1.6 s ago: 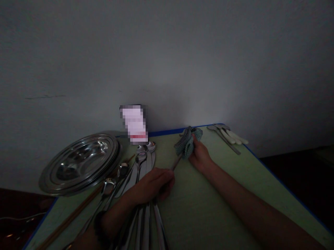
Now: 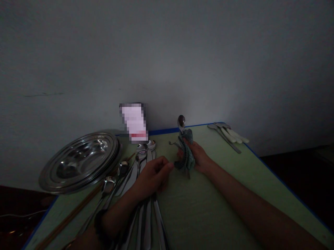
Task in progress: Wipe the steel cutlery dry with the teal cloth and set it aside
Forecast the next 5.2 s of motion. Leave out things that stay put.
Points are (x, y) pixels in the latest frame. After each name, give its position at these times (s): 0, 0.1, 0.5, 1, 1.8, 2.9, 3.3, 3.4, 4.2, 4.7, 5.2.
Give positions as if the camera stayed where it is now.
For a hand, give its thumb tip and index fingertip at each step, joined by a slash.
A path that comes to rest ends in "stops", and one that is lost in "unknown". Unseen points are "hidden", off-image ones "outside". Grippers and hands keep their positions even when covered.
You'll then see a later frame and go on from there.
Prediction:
long steel spoon: (183, 132) (179, 132) (150, 149) (146, 158) (145, 150) (154, 152) (147, 154) (144, 153) (156, 146) (156, 142) (152, 152)
teal patterned cloth: (186, 153) (187, 153) (183, 176) (182, 178) (178, 169) (193, 163) (175, 166) (171, 164) (187, 154) (190, 154) (184, 160)
left hand: (174, 164)/(168, 173) (166, 157)/(162, 168) (119, 110)/(138, 117) (134, 145)/(140, 159) (129, 131)/(133, 155) (120, 162)/(121, 170) (144, 165)/(138, 178) (144, 165)/(138, 179) (122, 149)/(123, 159) (138, 151)/(140, 134) (132, 136)/(126, 167)
right hand: (184, 139)/(183, 145) (183, 141)/(182, 148) (168, 170)/(160, 175) (166, 169)/(160, 177) (167, 161)/(164, 165) (184, 158)/(182, 162) (164, 162)/(167, 166) (161, 163)/(164, 165) (175, 150)/(177, 153) (174, 147)/(179, 153) (169, 153)/(171, 156)

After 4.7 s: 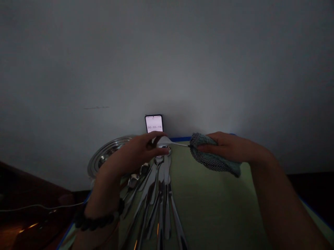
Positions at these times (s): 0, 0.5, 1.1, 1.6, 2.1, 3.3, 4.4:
long steel spoon: (182, 145) (180, 152) (180, 153) (181, 147) (193, 166) (176, 147) (184, 151)
teal patterned cloth: (211, 157) (206, 161) (198, 162) (200, 164) (198, 152) (200, 172) (217, 166)
left hand: (169, 151)/(167, 138) (166, 138)/(159, 163) (180, 144)/(175, 164) (182, 147)/(173, 164) (178, 153)/(169, 170) (176, 147)/(170, 160) (172, 156)/(172, 148)
right hand: (198, 150)/(200, 156) (194, 154)/(194, 158) (185, 154)/(186, 161) (187, 152)/(182, 157) (191, 138)/(194, 150) (182, 156)/(182, 162) (198, 154)/(202, 161)

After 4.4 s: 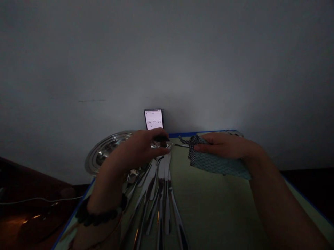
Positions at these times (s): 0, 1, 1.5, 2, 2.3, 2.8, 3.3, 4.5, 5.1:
long steel spoon: (181, 146) (181, 142) (181, 148) (182, 148) (182, 148) (182, 151) (181, 155) (182, 151) (179, 155)
teal patterned cloth: (214, 161) (216, 155) (219, 162) (219, 162) (219, 163) (215, 165) (214, 168) (219, 167) (211, 170)
left hand: (169, 151)/(169, 143) (166, 146)/(168, 144) (168, 154)/(169, 149) (167, 155)/(167, 147) (168, 155)/(168, 150) (174, 152)/(173, 157) (174, 153)/(169, 162) (169, 164)/(162, 162) (175, 164)/(171, 165)
right hand: (195, 149)/(199, 156) (199, 146)/(200, 150) (199, 153)/(198, 154) (199, 153)/(198, 158) (197, 152)/(198, 158) (192, 156)/(195, 160) (191, 159)/(194, 163) (196, 156)/(197, 160) (185, 160)/(194, 165)

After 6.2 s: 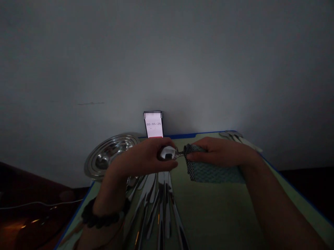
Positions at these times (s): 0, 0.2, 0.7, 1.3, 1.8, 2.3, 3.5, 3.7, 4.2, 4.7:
long steel spoon: (181, 153) (180, 150) (183, 146) (175, 148) (172, 143) (175, 142) (178, 139) (178, 139) (178, 142) (178, 145)
teal patterned cloth: (212, 171) (211, 168) (215, 165) (203, 168) (212, 161) (206, 161) (216, 156) (215, 155) (206, 161) (200, 162)
left hand: (176, 162)/(176, 155) (175, 155)/(175, 145) (160, 141)/(158, 147) (173, 147)/(172, 155) (151, 135)/(151, 141) (164, 130)/(163, 139) (157, 125)/(162, 132) (158, 127)/(162, 131) (190, 137)/(189, 141) (179, 144)/(172, 158)
right hand: (188, 159)/(195, 165) (189, 156)/(186, 162) (194, 153)/(197, 159) (184, 155)/(183, 152) (195, 149)/(196, 153) (190, 148)/(189, 154) (202, 146)/(202, 151) (200, 143)/(201, 149) (189, 148)/(190, 153) (187, 149)/(190, 153)

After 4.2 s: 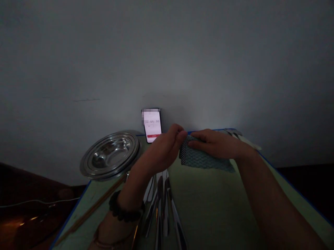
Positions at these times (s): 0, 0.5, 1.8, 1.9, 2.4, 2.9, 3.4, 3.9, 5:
long steel spoon: (175, 139) (175, 142) (176, 140) (173, 143) (179, 147) (172, 149) (173, 146) (176, 147) (172, 153)
teal patterned cloth: (202, 158) (197, 159) (217, 156) (215, 158) (216, 163) (203, 167) (202, 164) (203, 163) (203, 169)
left hand: (187, 134)/(186, 138) (176, 140)/(169, 155) (146, 137)/(148, 128) (139, 138)/(138, 136) (156, 135)/(147, 146) (171, 147)/(161, 154) (163, 140)/(153, 148) (163, 148)/(161, 152) (168, 157)/(166, 162)
right hand: (186, 145)/(187, 150) (184, 146)/(187, 150) (200, 143)/(195, 150) (197, 146)/(191, 152) (195, 151)/(197, 158) (182, 153)/(189, 159) (184, 153)/(188, 157) (188, 152)/(192, 157) (179, 154)/(190, 162)

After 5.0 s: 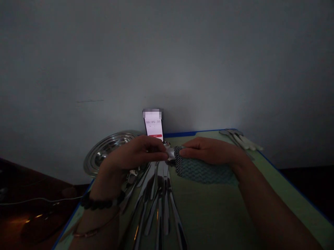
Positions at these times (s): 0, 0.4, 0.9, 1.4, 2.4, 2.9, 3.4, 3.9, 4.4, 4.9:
long steel spoon: (172, 153) (179, 152) (179, 146) (175, 148) (176, 148) (174, 145) (173, 143) (173, 142) (171, 141) (163, 149)
teal patterned cloth: (202, 170) (213, 165) (212, 161) (205, 166) (208, 165) (198, 161) (200, 160) (214, 158) (194, 156) (180, 158)
left hand: (168, 158)/(167, 162) (154, 150)/(154, 154) (162, 151)/(167, 136) (177, 162)/(180, 142) (168, 136)/(165, 154) (185, 135)/(177, 153) (166, 134)/(163, 146) (154, 128)/(151, 146) (160, 127)/(160, 153) (157, 159)/(166, 146)
right hand: (179, 155)/(190, 163) (193, 151)/(201, 159) (191, 147)/(198, 156) (181, 152)/(184, 158) (185, 154)/(191, 160) (177, 143)/(181, 150) (180, 146)/(184, 153) (194, 145)/(198, 154) (179, 148)/(179, 148) (173, 155)/(174, 153)

